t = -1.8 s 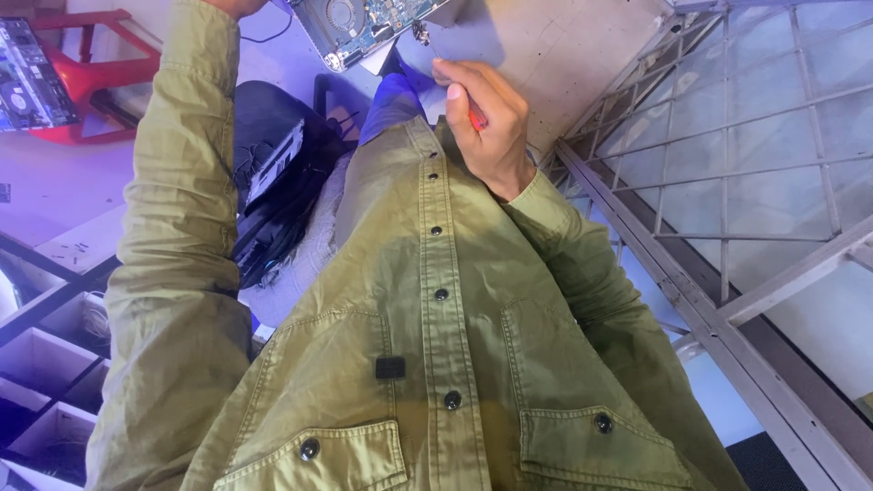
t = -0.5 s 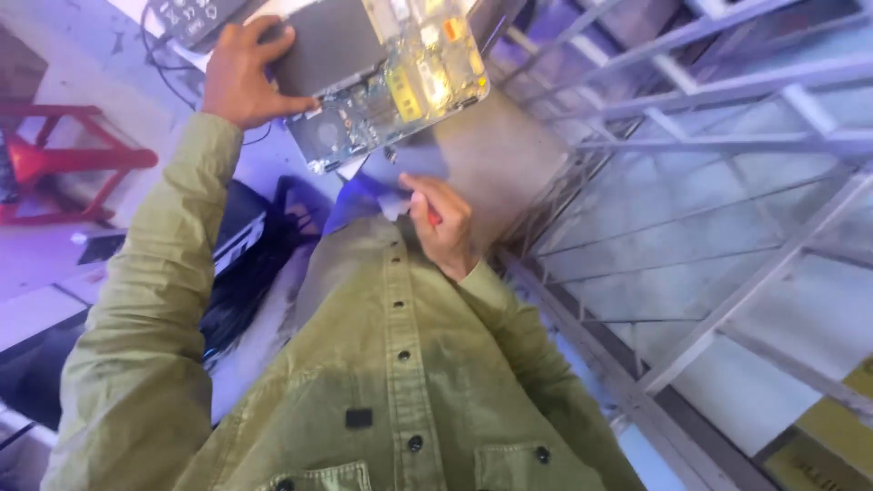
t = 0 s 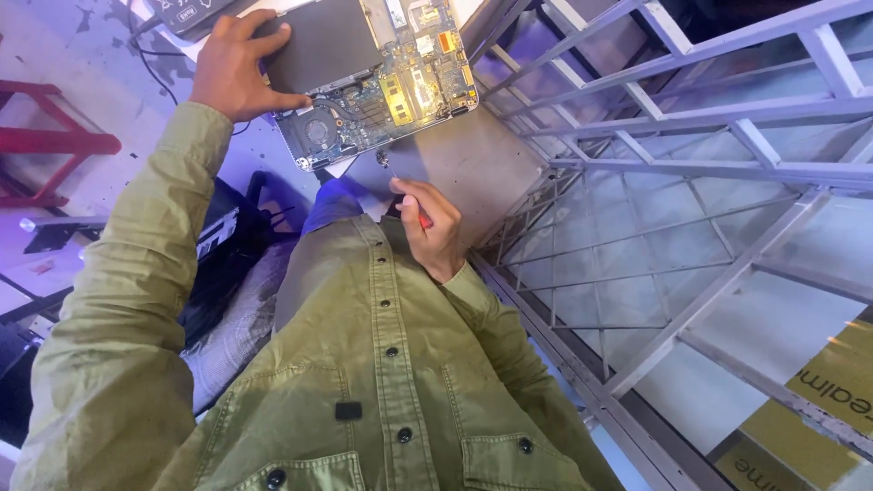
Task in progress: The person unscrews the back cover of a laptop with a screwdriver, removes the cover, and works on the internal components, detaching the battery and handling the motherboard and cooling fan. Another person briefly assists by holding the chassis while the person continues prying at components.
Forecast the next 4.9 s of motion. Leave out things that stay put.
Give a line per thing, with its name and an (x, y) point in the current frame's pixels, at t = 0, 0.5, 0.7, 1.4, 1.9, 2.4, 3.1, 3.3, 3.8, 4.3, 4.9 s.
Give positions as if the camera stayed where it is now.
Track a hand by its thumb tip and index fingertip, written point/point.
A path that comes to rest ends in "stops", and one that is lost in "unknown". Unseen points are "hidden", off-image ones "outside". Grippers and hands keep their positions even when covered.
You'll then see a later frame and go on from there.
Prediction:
opened silver laptop: (363, 74) (360, 75) (361, 74) (356, 68) (358, 69) (341, 53) (355, 49) (354, 44) (359, 48) (358, 48) (352, 51)
red-handled screwdriver: (412, 202) (414, 203) (418, 209) (481, 176) (432, 173) (405, 74) (387, 63) (381, 57) (381, 56) (382, 54) (419, 58)
left hand: (307, 106)/(288, 31) (304, 107)/(286, 31) (304, 106)/(285, 30) (299, 104)/(278, 27) (298, 99)/(283, 20) (293, 95)/(274, 19) (299, 91)/(283, 13) (303, 91)/(284, 10) (309, 91)/(286, 12) (307, 88)/(283, 7) (338, 91)/outside
right hand: (408, 197)/(394, 184) (426, 207)/(403, 199) (440, 218)/(406, 205) (527, 191)/(478, 173) (436, 146)/(419, 156) (387, 73)/(386, 31) (363, 66)/(362, 46) (354, 48)/(358, 35) (355, 55)/(365, 44) (359, 51)/(363, 43) (399, 57)/(401, 36)

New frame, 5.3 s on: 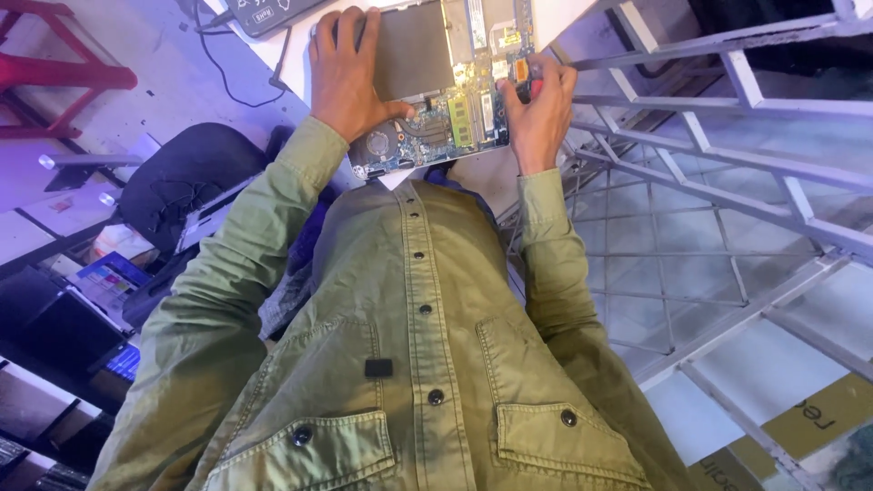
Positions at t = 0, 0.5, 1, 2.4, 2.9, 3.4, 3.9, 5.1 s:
opened silver laptop: (432, 82) (431, 84) (427, 83) (429, 81) (425, 75) (443, 117) (420, 95) (433, 79)
red-handled screwdriver: (533, 86) (463, 69) (464, 60) (461, 59) (462, 96) (470, 116) (479, 137) (460, 125)
left hand: (413, 115)/(374, 14) (412, 117)/(380, 5) (411, 119)/(379, 9) (409, 119)/(383, 7) (394, 110)/(385, 25) (426, 135)/(427, 117) (424, 107)/(424, 100) (432, 100)/(425, 94)
right hand: (502, 84)/(528, 61) (444, 65)/(452, 55) (440, 59)/(448, 53) (440, 66)/(451, 54) (454, 97)/(453, 82) (444, 133)/(446, 140) (456, 130)/(460, 126) (436, 132)/(436, 107)

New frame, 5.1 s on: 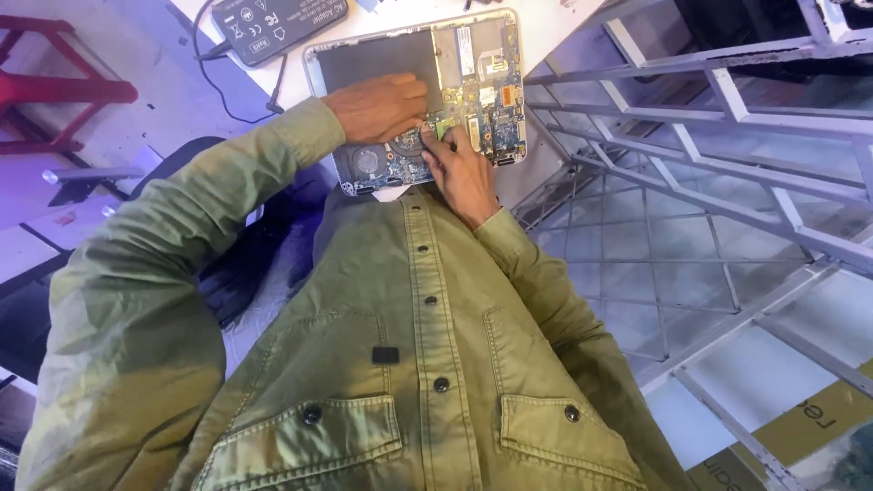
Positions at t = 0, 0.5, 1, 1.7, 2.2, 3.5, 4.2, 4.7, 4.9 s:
opened silver laptop: (420, 104) (417, 102) (414, 94) (406, 83) (403, 81) (388, 76) (400, 76) (412, 97) (413, 101)
red-handled screwdriver: (447, 147) (442, 118) (440, 112) (439, 107) stops
left hand: (421, 123)/(414, 117) (421, 123)/(413, 119) (387, 153)/(383, 41) (382, 127)/(376, 35) (379, 121)/(374, 30) (351, 106)/(324, 28) (362, 127)/(333, 40) (368, 130)/(358, 39) (371, 133)/(381, 37)
right hand: (425, 153)/(424, 131) (435, 113)/(431, 74) (430, 116)/(421, 79) (432, 113)/(421, 74) (429, 108)/(420, 67) (420, 107)/(419, 61) (417, 104)/(414, 59) (415, 110)/(421, 70) (415, 117)/(423, 70)

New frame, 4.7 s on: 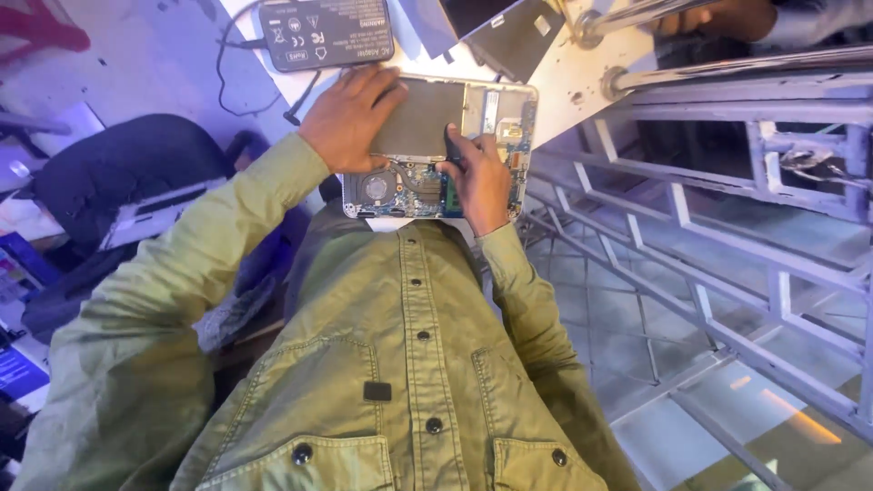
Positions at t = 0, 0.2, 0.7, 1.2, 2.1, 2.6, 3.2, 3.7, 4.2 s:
red-handled screwdriver: (458, 157) (457, 157) (456, 163) (418, 199) (453, 208) (522, 259) (501, 214) (497, 205) (507, 204)
left hand: (386, 166)/(402, 84) (385, 168)/(421, 87) (383, 169)/(422, 90) (382, 170)/(421, 92) (410, 170)/(419, 88) (415, 173)/(419, 92) (441, 162)/(427, 93) stops
right hand: (436, 159)/(451, 126) (433, 165)/(450, 126) (433, 171)/(451, 132) (402, 202)/(420, 173) (435, 205)/(444, 189) (533, 241)/(516, 261) (538, 219)/(508, 220) (541, 204)/(509, 206) (524, 209)/(496, 192)

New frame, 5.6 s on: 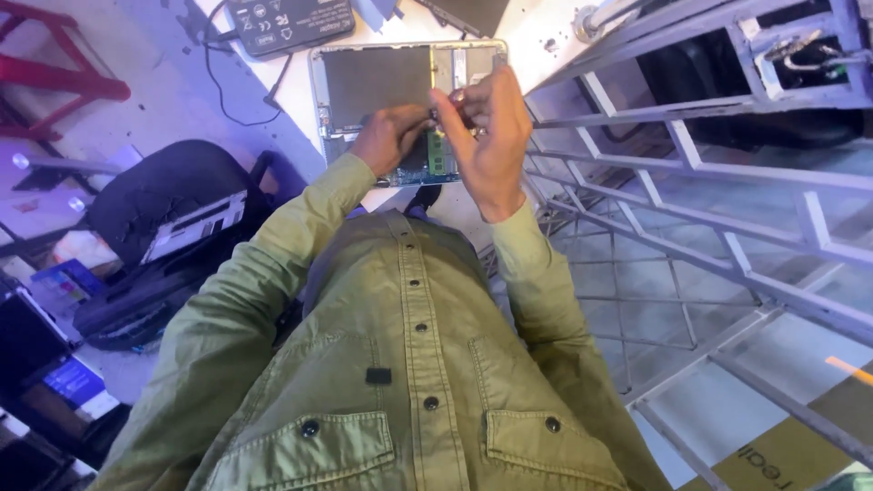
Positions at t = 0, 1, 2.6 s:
opened silver laptop: (406, 112) (415, 117) (383, 136)
red-handled screwdriver: (453, 104) (457, 125) (497, 157)
black AC adapter: (292, 22) (292, 22) outside
left hand: (424, 128)/(436, 124) (426, 139)/(435, 127) (3, 374)/outside
right hand: (435, 102)/(456, 101) (438, 139)/(455, 93) (510, 145)/(510, 132)

